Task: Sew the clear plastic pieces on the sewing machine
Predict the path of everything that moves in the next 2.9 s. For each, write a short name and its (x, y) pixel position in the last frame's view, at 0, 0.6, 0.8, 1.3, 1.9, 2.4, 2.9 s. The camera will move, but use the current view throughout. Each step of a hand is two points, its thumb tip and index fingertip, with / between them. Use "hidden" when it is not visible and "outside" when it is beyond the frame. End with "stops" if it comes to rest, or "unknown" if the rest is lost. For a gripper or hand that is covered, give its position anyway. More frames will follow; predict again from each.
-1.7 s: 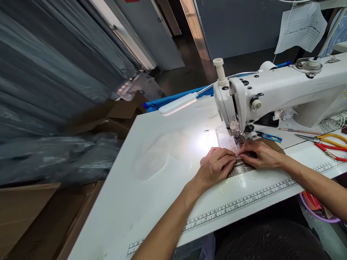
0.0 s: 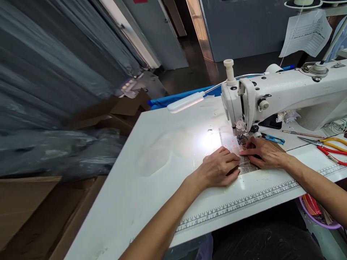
clear plastic piece: (239, 155) (236, 150) (236, 149) (236, 148) (231, 139) (229, 135) (229, 134)
left hand: (238, 167)/(240, 168) (234, 168)/(239, 163) (235, 167)/(238, 159) (237, 164)/(239, 151) (238, 161)/(236, 145) (238, 159)/(236, 144) (239, 154)/(234, 140)
right hand: (248, 156)/(239, 155) (245, 153)/(237, 150) (245, 153)/(238, 149) (245, 152)/(239, 149) (247, 148)/(242, 147) (249, 141)/(248, 146) (251, 144)/(247, 146)

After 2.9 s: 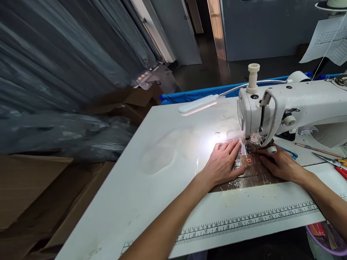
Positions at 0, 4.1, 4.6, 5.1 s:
clear plastic piece: hidden (160, 155) (164, 153) (185, 149)
left hand: (247, 164)/(243, 148) (154, 144)/(154, 144) (154, 144)/(155, 143) (176, 151)/(179, 153)
right hand: (261, 155)/(256, 156) (283, 120)/(277, 128) (274, 146)/(272, 151) unknown

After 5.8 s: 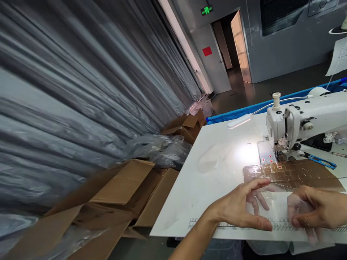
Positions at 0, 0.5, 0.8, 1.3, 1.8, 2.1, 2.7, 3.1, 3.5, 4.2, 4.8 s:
clear plastic piece: (281, 209) (281, 177) (277, 173) (275, 171) (282, 176) (282, 173) (271, 175) stops
left hand: (271, 230)/(273, 182) (272, 168)/(267, 168) (264, 158)/(260, 159) (259, 154)/(252, 160) (273, 181)/(274, 165) (274, 181)/(275, 163) (269, 175)/(264, 164) (267, 171)/(261, 160) (268, 170)/(260, 158) (268, 169)/(261, 159) (266, 167)/(259, 158)
right hand: (289, 223)/(291, 224) (285, 178)/(288, 173) (281, 156)/(288, 165) (282, 154)/(291, 161) (287, 167)/(295, 167) (285, 165)/(290, 165) (282, 169)/(275, 166) (284, 170)/(274, 164) (286, 171)/(277, 168) (287, 173)/(278, 169) (289, 171)/(278, 168)

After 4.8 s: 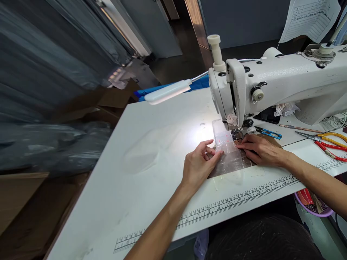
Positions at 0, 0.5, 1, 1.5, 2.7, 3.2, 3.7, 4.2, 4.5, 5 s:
clear plastic piece: (228, 157) (228, 157) (233, 155) (231, 153) (231, 154) (231, 152) (233, 153) (231, 151) (231, 150) (230, 148)
left hand: (221, 151)/(214, 142) (220, 151)/(214, 142) (230, 149)/(230, 148) (230, 143)/(231, 138) (229, 146)/(234, 139) (230, 146)/(234, 138) (231, 146)/(232, 148) (232, 152)/(233, 147) (232, 147)/(231, 143) (229, 142)/(229, 135)
right hand: (244, 151)/(235, 149) (248, 158)/(236, 160) (248, 159)/(236, 160) (242, 153)/(233, 149) (243, 153)/(233, 152) (243, 153)/(233, 151) (244, 152)/(234, 151) (242, 152)/(232, 147) (242, 152)/(232, 147) (243, 148)/(233, 143)

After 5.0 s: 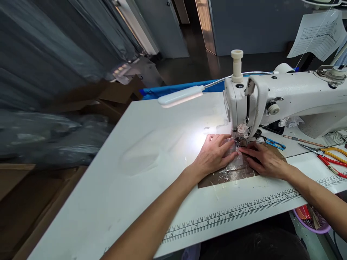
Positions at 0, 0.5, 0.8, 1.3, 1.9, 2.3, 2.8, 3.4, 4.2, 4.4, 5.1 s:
clear plastic piece: (234, 155) (234, 157) (238, 157) (236, 153) (236, 152) (234, 148) (232, 147) (230, 143) (224, 134) (225, 134) (222, 131)
left hand: (234, 149)/(233, 142) (239, 183)/(241, 176) (235, 171)/(238, 163) (235, 160)/(239, 161) (237, 161)/(238, 165) (238, 169)/(239, 168) (235, 168)/(237, 161) (236, 165)/(237, 153) (235, 162)/(233, 151) (235, 161)/(234, 149) (235, 153)/(232, 145)
right hand: (248, 157)/(238, 150) (253, 154)/(244, 152) (251, 151)/(243, 156) (248, 150)/(239, 148) (246, 153)/(236, 150) (248, 157)/(238, 156) (244, 154)/(237, 149) (245, 154)/(237, 152) (254, 137)/(254, 146) (251, 141)/(252, 150) (250, 151)/(247, 150)

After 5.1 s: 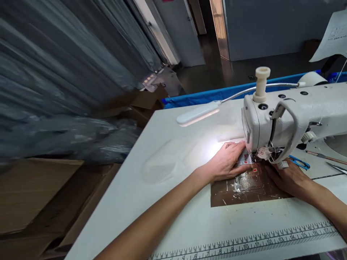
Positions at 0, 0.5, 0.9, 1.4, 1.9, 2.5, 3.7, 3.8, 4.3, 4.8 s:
clear plastic piece: (239, 146) (226, 116) (220, 100) hidden hidden hidden hidden hidden hidden hidden
clear plastic piece: hidden hidden hidden hidden hidden (222, 132) (264, 210) (260, 192) (241, 173) (246, 170)
right hand: (268, 167)/(264, 165) (270, 161)/(266, 167) (269, 161)/(262, 160) (267, 161)/(262, 160) (268, 160)/(262, 158) (269, 161)/(263, 164) (268, 160)/(262, 158) (268, 160)/(263, 159) (261, 170)/(264, 167) (267, 164)/(267, 166)

